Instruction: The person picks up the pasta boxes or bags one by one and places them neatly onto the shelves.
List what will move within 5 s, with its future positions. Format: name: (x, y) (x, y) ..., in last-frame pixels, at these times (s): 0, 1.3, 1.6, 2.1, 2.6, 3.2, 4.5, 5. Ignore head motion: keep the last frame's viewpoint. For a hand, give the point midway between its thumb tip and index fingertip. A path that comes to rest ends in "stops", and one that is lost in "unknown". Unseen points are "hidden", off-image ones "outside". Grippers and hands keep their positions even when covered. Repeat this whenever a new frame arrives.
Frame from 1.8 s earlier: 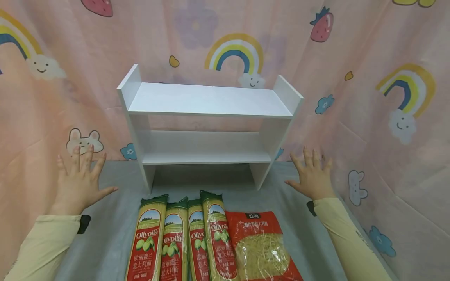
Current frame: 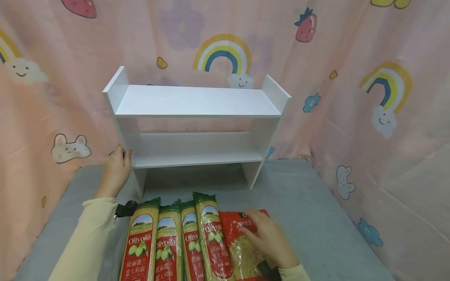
right hand: (248, 220) (215, 241) (215, 240) (221, 239) (226, 236) (228, 234) (226, 235) (222, 238)

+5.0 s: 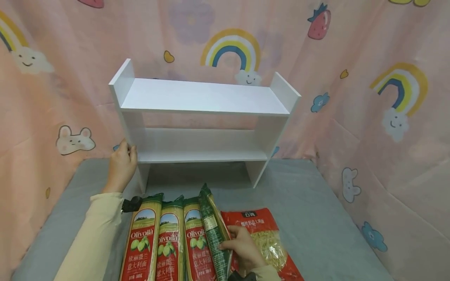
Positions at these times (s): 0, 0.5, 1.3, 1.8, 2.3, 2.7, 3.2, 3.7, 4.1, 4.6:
green and red spaghetti pack: (217, 231) (210, 234) (216, 230) (223, 211) (226, 178) (227, 175) (221, 144) (207, 94) (192, 81) (179, 97)
right hand: (225, 236) (219, 237) (219, 240) (224, 211) (227, 179) (228, 178) (225, 151) (211, 100) (197, 81) (184, 86)

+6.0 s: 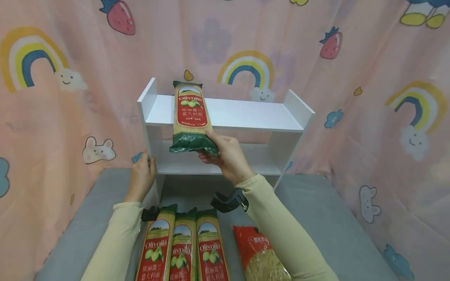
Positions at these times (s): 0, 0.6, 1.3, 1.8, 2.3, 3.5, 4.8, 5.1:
right hand: (211, 136) (228, 196) (233, 231) (234, 252) (233, 256) (217, 257) (215, 261) (214, 264)

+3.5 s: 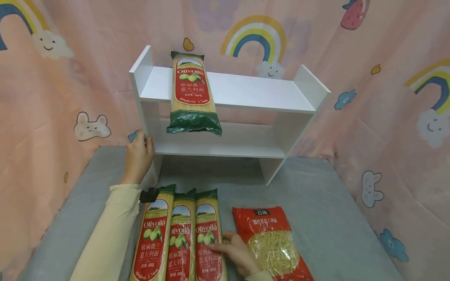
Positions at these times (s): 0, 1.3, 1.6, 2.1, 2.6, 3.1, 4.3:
green and red spaghetti pack: (209, 239) (208, 241) (208, 241) (210, 243) (216, 239) (231, 225) (259, 196)
right hand: (217, 241) (215, 244) (214, 247) (214, 254) (221, 252) (235, 235) (264, 207)

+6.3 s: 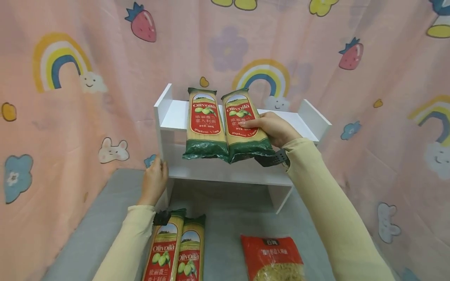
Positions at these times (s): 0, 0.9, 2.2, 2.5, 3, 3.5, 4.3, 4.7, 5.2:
right hand: (248, 125) (261, 130) (244, 219) (233, 238) (221, 257) (212, 267) (207, 274) (201, 277) (196, 275)

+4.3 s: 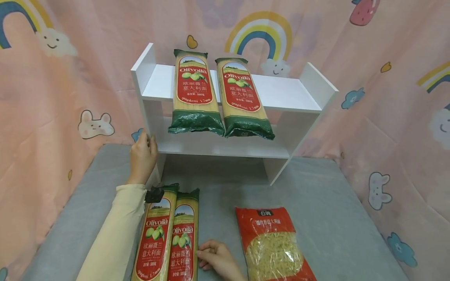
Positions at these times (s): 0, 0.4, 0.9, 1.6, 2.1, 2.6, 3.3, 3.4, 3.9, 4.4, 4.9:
green and red spaghetti pack: (184, 240) (183, 240) (183, 240) (188, 241) (192, 245) (189, 244) (190, 245) (190, 245) (192, 246) (201, 244) (219, 238)
right hand: (203, 250) (198, 254) (193, 252) (199, 251) (203, 255) (196, 254) (196, 257) (196, 257) (198, 256) (206, 255) (224, 248)

